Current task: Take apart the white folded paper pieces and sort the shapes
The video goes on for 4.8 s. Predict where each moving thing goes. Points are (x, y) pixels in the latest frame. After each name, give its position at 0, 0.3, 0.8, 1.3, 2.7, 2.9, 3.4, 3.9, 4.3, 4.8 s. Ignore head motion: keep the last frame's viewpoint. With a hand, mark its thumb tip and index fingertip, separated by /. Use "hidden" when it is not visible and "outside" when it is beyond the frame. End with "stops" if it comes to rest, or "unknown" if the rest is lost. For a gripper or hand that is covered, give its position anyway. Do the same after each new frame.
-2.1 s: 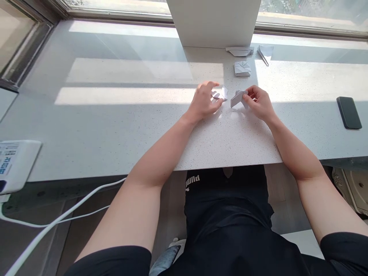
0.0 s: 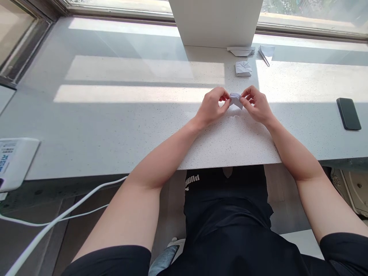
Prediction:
V-shaped white folded paper: (235, 100) (235, 99) (235, 97) (235, 98) (234, 99) (234, 99) (251, 83) (269, 71) stops
right hand: (232, 100)/(236, 95) (230, 101)/(236, 95) (231, 99)/(238, 97) (231, 100)/(238, 98) (232, 103)/(238, 100) (233, 104)/(239, 101) (250, 86)/(258, 85) (274, 73)/(274, 71) (275, 75)/(274, 71) (277, 92)/(275, 88)

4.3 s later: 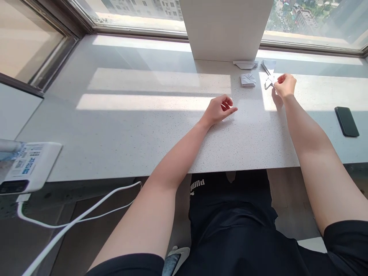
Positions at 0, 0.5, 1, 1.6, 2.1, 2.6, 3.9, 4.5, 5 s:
V-shaped white folded paper: (271, 81) (271, 81) (271, 81) (271, 81) (271, 81) (271, 81) hidden (262, 107) (262, 107)
long boat-shaped folded paper: (245, 64) (245, 64) (245, 64) (245, 64) (245, 64) (245, 64) (245, 64) (245, 64) (232, 85)
triangular white folded paper: (269, 67) (269, 67) (269, 67) (269, 67) (269, 67) (269, 67) (265, 64) (253, 87) (253, 93)
left hand: (237, 109)/(230, 107) (233, 105)/(229, 108) (230, 106)/(225, 110) (229, 110)/(226, 114) (228, 111)/(223, 116) (229, 109)/(222, 115) (231, 109)/(228, 104) (237, 111)/(228, 94) (239, 112)/(227, 91)
right hand: (276, 85)/(275, 80) (278, 100)/(276, 97) (268, 105)/(270, 103) (265, 108)/(264, 110) (265, 110)/(265, 111) (265, 108)/(265, 110) (251, 81)/(255, 76) (255, 77)/(255, 76) (233, 87)/(233, 87)

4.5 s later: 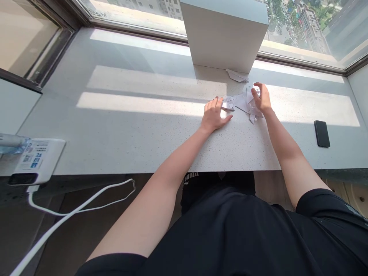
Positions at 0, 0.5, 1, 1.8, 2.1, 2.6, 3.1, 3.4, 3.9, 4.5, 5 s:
V-shaped white folded paper: (254, 114) (253, 114) (257, 121) hidden hidden hidden hidden hidden hidden hidden hidden
square white folded paper: (228, 104) (228, 104) (230, 112) hidden hidden hidden hidden hidden hidden hidden (204, 104)
long boat-shaped folded paper: (237, 76) (227, 91) hidden hidden hidden hidden hidden hidden hidden hidden hidden
triangular white folded paper: (244, 103) (242, 111) (242, 111) hidden hidden hidden hidden hidden hidden hidden hidden
pile of white folded papers: hidden hidden (242, 114) (229, 111) (236, 120) (226, 118) (227, 111) (231, 110) (232, 117) (228, 114) (230, 117)
left hand: (230, 116)/(223, 99) (232, 117)/(222, 97) (233, 120)/(228, 104) (223, 111)/(220, 94) (227, 127)/(233, 106) (214, 120)/(213, 103) (214, 116)/(209, 102) (216, 113)/(210, 101) (229, 118)/(215, 100) (229, 120)/(220, 105) (214, 109)/(195, 96)
right hand: (249, 86)/(250, 85) (229, 93)/(229, 92) (253, 115)/(259, 108) (238, 104)/(236, 93) (258, 110)/(255, 95) (225, 134)/(226, 106) (230, 115)/(229, 103) (232, 108)/(234, 97) (237, 109)/(239, 102) (233, 124)/(235, 108) (234, 115)/(239, 105)

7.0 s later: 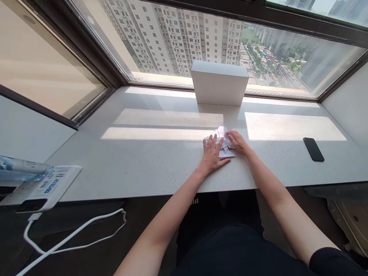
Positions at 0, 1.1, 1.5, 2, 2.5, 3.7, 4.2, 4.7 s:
pile of white folded papers: (222, 143) (218, 137) (179, 129) (160, 130) (160, 132) (160, 132) (160, 132) (165, 129)
left hand: (230, 159)/(223, 138) (227, 145)/(222, 135) (192, 132)/(184, 126) (176, 132)/(164, 128) (213, 143)/(215, 139) (215, 146)/(215, 142) (191, 130)/(192, 130) (161, 126)/(156, 123)
right hand: (226, 134)/(222, 135) (243, 130)/(239, 128) (239, 132)/(237, 130) (248, 136)/(246, 136) (245, 140)/(243, 140) stops

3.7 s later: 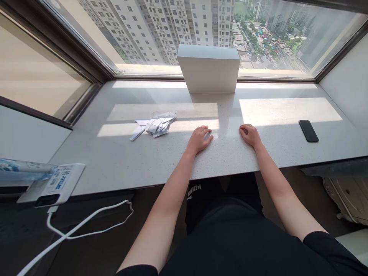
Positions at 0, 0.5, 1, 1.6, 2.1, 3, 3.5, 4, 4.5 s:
square white folded paper: hidden hidden hidden hidden hidden (242, 132) (232, 123) (223, 120) (223, 121)
pile of white folded papers: (155, 125) (155, 125) (159, 123) (209, 126) (227, 137) (227, 138) (223, 140) stops
left hand: (211, 136)/(212, 132) (186, 122)/(187, 121) (155, 119)/(149, 117) (209, 127)/(206, 120) (225, 136)/(223, 125) (224, 141)/(224, 134) (226, 128)/(225, 127) (217, 121)/(217, 123) (217, 123)/(217, 123)
right hand: (240, 130)/(238, 131) (240, 130)/(238, 130) (240, 129)/(237, 130) (240, 129)/(238, 130) (241, 129)/(239, 130) (237, 131)/(242, 132) (230, 118)/(235, 119) (224, 118)/(227, 119) (225, 118)/(229, 119)

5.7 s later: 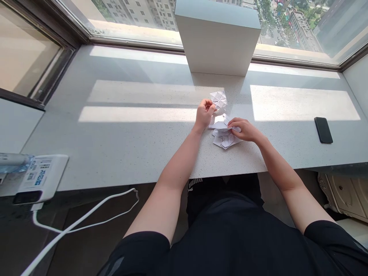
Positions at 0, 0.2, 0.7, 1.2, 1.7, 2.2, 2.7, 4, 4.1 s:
creased white folded paper square: (232, 128) (228, 109) (225, 105) (230, 98) (232, 97) (234, 89) (224, 103) stops
right hand: (230, 130)/(226, 133) (228, 114)/(230, 118) (224, 103)/(230, 106) (235, 98)/(235, 103) (235, 96)/(236, 102) (238, 93)/(236, 97) (224, 102)/(226, 101) (222, 98)/(227, 102) (222, 98)/(227, 100)

